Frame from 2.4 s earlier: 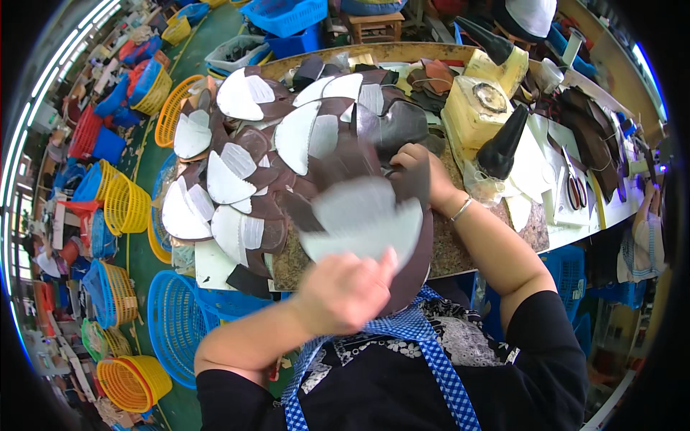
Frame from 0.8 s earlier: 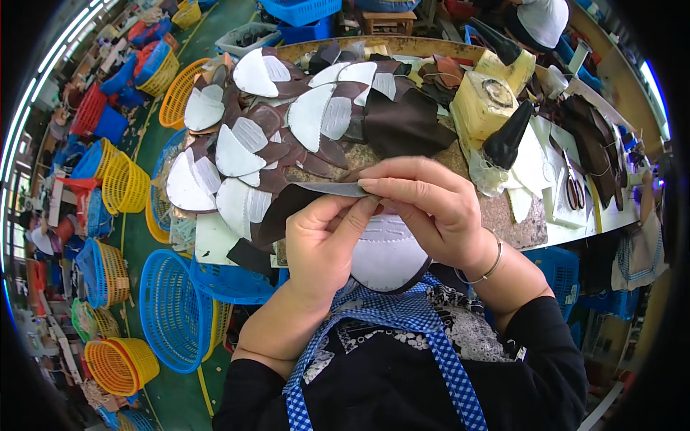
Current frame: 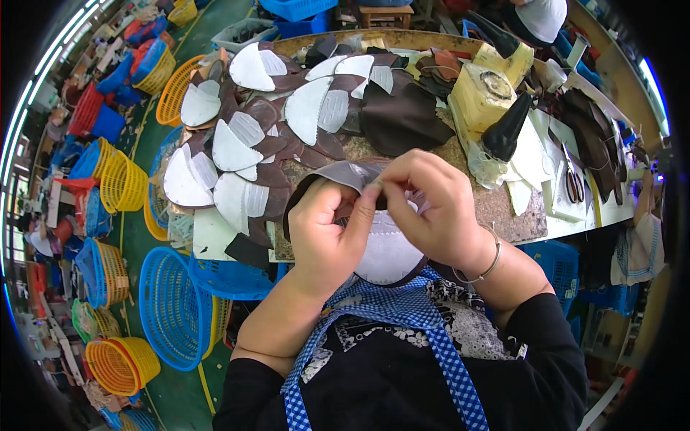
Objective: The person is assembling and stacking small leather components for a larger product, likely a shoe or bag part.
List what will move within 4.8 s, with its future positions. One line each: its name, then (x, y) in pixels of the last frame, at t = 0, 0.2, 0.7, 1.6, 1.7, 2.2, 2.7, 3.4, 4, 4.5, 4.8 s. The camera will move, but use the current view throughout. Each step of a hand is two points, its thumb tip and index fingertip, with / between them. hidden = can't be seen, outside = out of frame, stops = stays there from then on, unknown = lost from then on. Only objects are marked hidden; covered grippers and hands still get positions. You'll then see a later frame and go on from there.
dark brown fabric lining piece: (334, 181) (324, 172) (346, 192) (351, 222) (333, 216) (294, 186) (410, 202) (381, 247) (376, 225) (390, 224) (388, 209)
clear plastic backing film: hidden (372, 174) (379, 160) (392, 225) (393, 236) hidden hidden hidden hidden hidden hidden
left hand: (376, 191)/(367, 189) (371, 201)/(362, 201) (316, 156)/(310, 163) (324, 172)/(338, 183) (283, 161)/(298, 170) (255, 139)/(271, 146) (395, 298)/(354, 273) (340, 236)/(338, 224) (336, 210)/(320, 197) (390, 282)/(387, 220) (383, 286)/(373, 204)
right hand: (388, 188)/(388, 183) (393, 170)/(389, 159) (400, 144)/(392, 150) (393, 252)/(378, 228) (389, 259)/(374, 240) (392, 253)/(400, 244) (456, 170)/(414, 169) (417, 264)/(410, 232) (406, 241)/(401, 203) (441, 210)/(449, 164) (387, 296)/(368, 250)

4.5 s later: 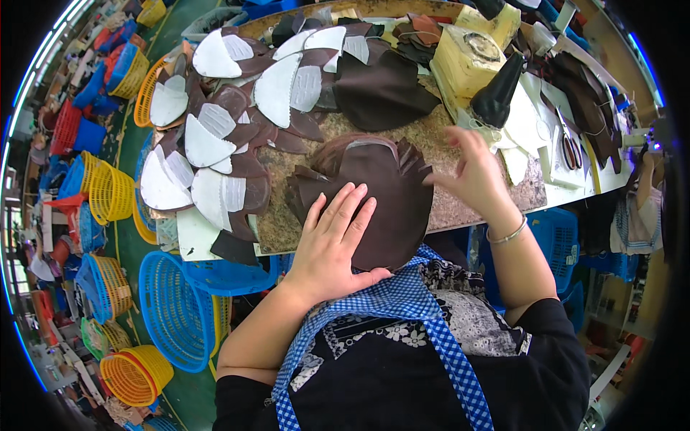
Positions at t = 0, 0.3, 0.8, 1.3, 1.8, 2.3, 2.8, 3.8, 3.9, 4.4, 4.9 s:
brown leather shoe upper with white toe patch: (296, 89) (296, 89) (296, 88) (279, 58) (356, 195) (362, 199) (354, 229) stops
dark brown fabric lining piece: (377, 205) (374, 188) (348, 199) (363, 198) hidden hidden hidden hidden hidden hidden hidden
dark brown fabric lining piece: (383, 92) (383, 92) (383, 92) (383, 92) (383, 92) (381, 89) (378, 221) (260, 193) (270, 200) (280, 198) (289, 178)
left hand: (383, 267)/(373, 201) (377, 271)/(356, 186) (279, 121)/(280, 95) (254, 83)/(253, 64) (389, 274)/(383, 235) (390, 276)/(373, 225) (366, 216)/(380, 194) (335, 199)/(338, 177) (336, 195)/(337, 179) (339, 209)/(339, 191) (347, 184)/(333, 203)
right hand: (432, 185)/(437, 135) (382, 282)/(356, 235) (373, 230)/(359, 204) (384, 135)/(366, 101) (394, 186)/(398, 171) (397, 104)/(397, 98) (385, 199)/(381, 147) (363, 195)/(344, 169) (362, 193)/(343, 166) (359, 198)/(348, 182) (346, 175)/(353, 153)

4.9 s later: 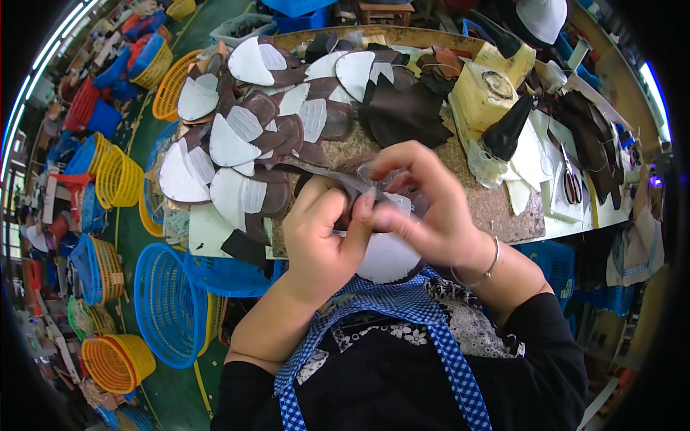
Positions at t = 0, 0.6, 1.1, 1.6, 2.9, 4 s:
dark brown fabric lining piece: (329, 181) (346, 194) (328, 189) (305, 187) (383, 255) (392, 221)
clear plastic backing film: (367, 181) (355, 150) (424, 175) (486, 279) hidden hidden
left hand: (371, 195)/(356, 211) (328, 165)/(341, 169) (280, 156)/(289, 164) (288, 135)/(297, 133) (340, 239)/(332, 232) (392, 285)/(387, 210)
right hand: (373, 186)/(381, 167) (359, 191)/(358, 180) (476, 162)/(471, 164) (502, 273)/(502, 253) (417, 260)/(411, 221) (445, 185)/(463, 144)

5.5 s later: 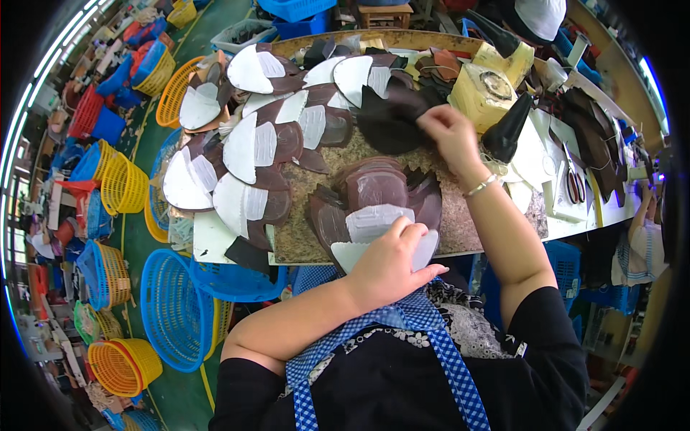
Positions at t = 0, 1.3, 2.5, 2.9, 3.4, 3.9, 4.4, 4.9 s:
brown leather shoe upper with white toe patch: (376, 221) (378, 260) stops
dark brown fabric lining piece: (397, 113) (308, 214) (350, 208) (349, 210) (369, 173) (388, 234) (385, 250) (379, 247)
clear plastic backing film: hidden hidden (353, 160) (451, 230) hidden hidden hidden hidden
left hand: (437, 268)/(427, 228) (354, 229)/(362, 217) (320, 163)/(325, 164) (288, 156)/(299, 165) (419, 235)/(424, 221) (334, 220)/(370, 197) (333, 226)/(331, 215) (337, 228)/(323, 224)
right hand: (421, 120)/(424, 120) (384, 230)/(369, 201) (359, 190)/(362, 184) (488, 215)/(485, 221) (492, 255)/(458, 219) (430, 190)/(386, 192) (421, 245)/(435, 181) (419, 235)/(427, 195)

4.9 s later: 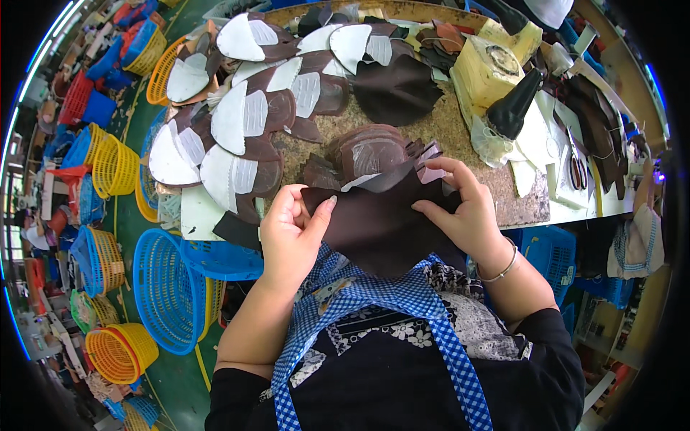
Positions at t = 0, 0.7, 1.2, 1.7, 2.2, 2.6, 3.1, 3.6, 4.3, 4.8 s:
brown leather shoe upper with white toe patch: (235, 177) (235, 177) (235, 177) (235, 177) (238, 174) (235, 84) (374, 193) (376, 194) (385, 223) (385, 223)
dark brown fabric lining piece: (377, 221) (369, 210) (385, 193) (374, 205) (354, 207) (372, 201) hidden hidden hidden hidden
dark brown fabric lining piece: (395, 91) (395, 91) (395, 91) (395, 91) (395, 91) (395, 91) (395, 91) (391, 89) (377, 84) (389, 187)
left hand: (331, 201)/(315, 197) (333, 197)/(312, 188) (355, 266)/(339, 173) (373, 283)/(369, 200) (229, 152)/(240, 120) (217, 111)/(219, 102) (390, 268)/(397, 229) (394, 274)/(392, 232) (379, 156)/(342, 99) (341, 154)/(319, 114)
right hand: (420, 210)/(429, 167) (388, 212)/(395, 162) (370, 285)/(342, 211) (378, 235)/(364, 183) (359, 250)/(360, 157) (433, 158)/(408, 134) (415, 175)/(420, 157) (395, 123)/(398, 109) (385, 75)/(394, 84) (401, 128)/(389, 120)

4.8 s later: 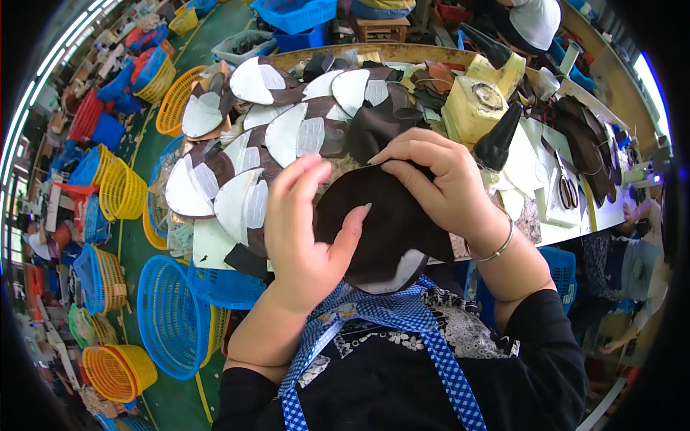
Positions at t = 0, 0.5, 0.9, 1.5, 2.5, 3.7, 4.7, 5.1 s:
dark brown fabric lining piece: (383, 221) (305, 195) (301, 205) (343, 167) (340, 176) (377, 270) (384, 234) (370, 240)
clear plastic backing film: hidden hidden hidden (382, 177) (504, 289) hidden hidden hidden
left hand: (343, 194)/(326, 163) (365, 217)/(372, 198) (362, 215)/(365, 210) (380, 201)/(370, 210) (336, 162)/(342, 171) (343, 261)/(340, 252) (387, 273)/(378, 225) (370, 280)/(349, 226)
right hand: (393, 171)/(383, 165) (380, 208)/(364, 190) (383, 209)/(371, 195) (395, 170)/(395, 166) (513, 260)/(515, 243) (418, 279)/(405, 247) (402, 240)/(392, 196) (384, 247)/(375, 214)

